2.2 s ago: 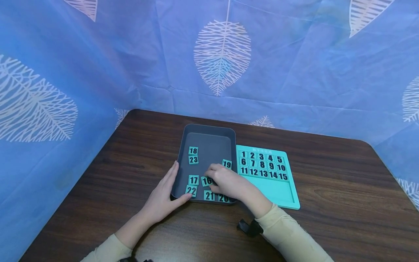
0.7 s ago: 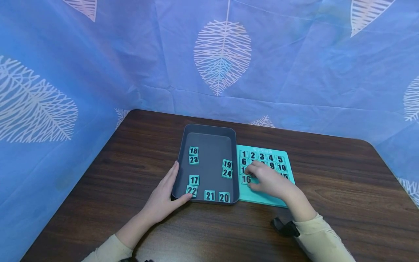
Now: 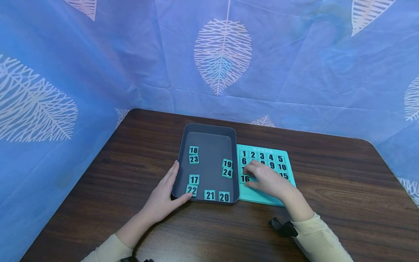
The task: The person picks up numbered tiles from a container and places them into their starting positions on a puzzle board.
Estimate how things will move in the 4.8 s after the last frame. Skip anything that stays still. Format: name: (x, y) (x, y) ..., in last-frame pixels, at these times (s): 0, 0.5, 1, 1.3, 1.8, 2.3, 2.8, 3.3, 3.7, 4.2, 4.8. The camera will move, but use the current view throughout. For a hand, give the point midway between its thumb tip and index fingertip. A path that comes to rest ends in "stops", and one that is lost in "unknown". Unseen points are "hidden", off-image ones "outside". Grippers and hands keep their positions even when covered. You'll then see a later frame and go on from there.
teal number tile 17: (194, 179) (194, 179) (194, 179) (194, 179) (194, 179) (193, 179) (205, 173) (251, 170) (258, 179) stops
right hand: (249, 181) (247, 172) (219, 172) (205, 177) (200, 179) (196, 180) (210, 173) (252, 171) (260, 180) (259, 182) (255, 179)

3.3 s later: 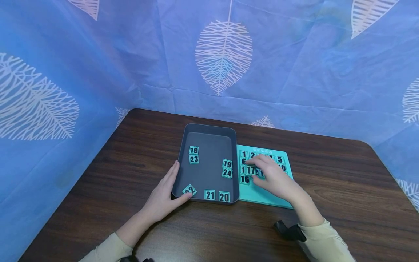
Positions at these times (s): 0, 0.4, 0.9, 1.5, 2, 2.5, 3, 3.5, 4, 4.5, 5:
teal number tile 17: (251, 170) (257, 179) stops
teal number tile 18: (194, 150) (194, 150) (194, 150) (194, 150) (194, 150) (194, 150) (194, 150) (194, 150) (193, 150) (193, 150) (203, 139)
right hand: (252, 171) (260, 181) (259, 182) (255, 179) (235, 162) (213, 156) (201, 152) (194, 141) (197, 146) (197, 150) (207, 141)

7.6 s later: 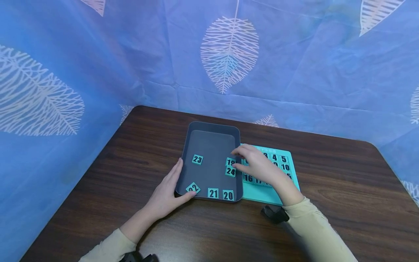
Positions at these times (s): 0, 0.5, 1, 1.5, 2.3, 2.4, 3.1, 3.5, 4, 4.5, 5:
teal number tile 19: (230, 162) (230, 161) (229, 161) (229, 161) (256, 161) (265, 166) (281, 183) stops
right hand: (237, 161) (231, 160) (230, 161) (231, 160) (257, 163) (266, 167) (282, 184) (280, 185) (280, 185) (271, 172) (238, 190)

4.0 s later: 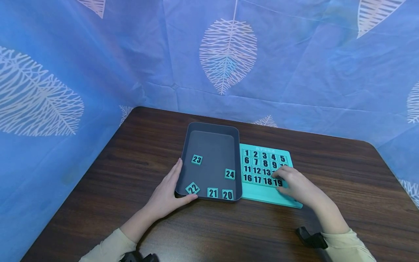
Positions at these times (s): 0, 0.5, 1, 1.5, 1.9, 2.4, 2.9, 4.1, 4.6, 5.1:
teal number tile 20: (227, 194) (227, 194) (227, 194) (227, 194) (225, 192) (224, 190) (236, 177) (228, 180) (253, 176) (290, 184)
right hand: (279, 184) (269, 172) (236, 190) (229, 194) (227, 193) (225, 190) (243, 178) (230, 181) (260, 176) (295, 182)

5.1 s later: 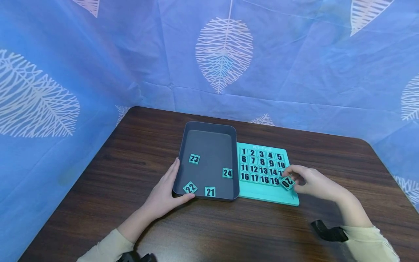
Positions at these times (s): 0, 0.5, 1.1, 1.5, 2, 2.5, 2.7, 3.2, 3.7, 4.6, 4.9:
teal number tile 21: (210, 191) (210, 191) (210, 191) (210, 191) (210, 191) (210, 191) (210, 191) (210, 191) (211, 192) (246, 174) (251, 183)
right hand: (292, 180) (289, 180) (284, 182) (287, 184) (287, 184) (281, 180) (268, 174) (219, 190) (214, 195) (248, 177) (254, 184)

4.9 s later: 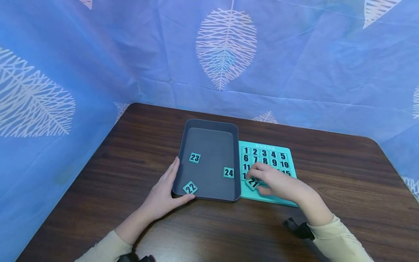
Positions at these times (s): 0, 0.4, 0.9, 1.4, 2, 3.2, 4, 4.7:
teal number tile 22: (190, 188) (190, 188) (190, 188) (190, 188) (190, 188) (206, 176) (259, 187) (257, 189)
right hand: (256, 185) (253, 185) (252, 185) (250, 184) (221, 176) (213, 178) (266, 190) (263, 191)

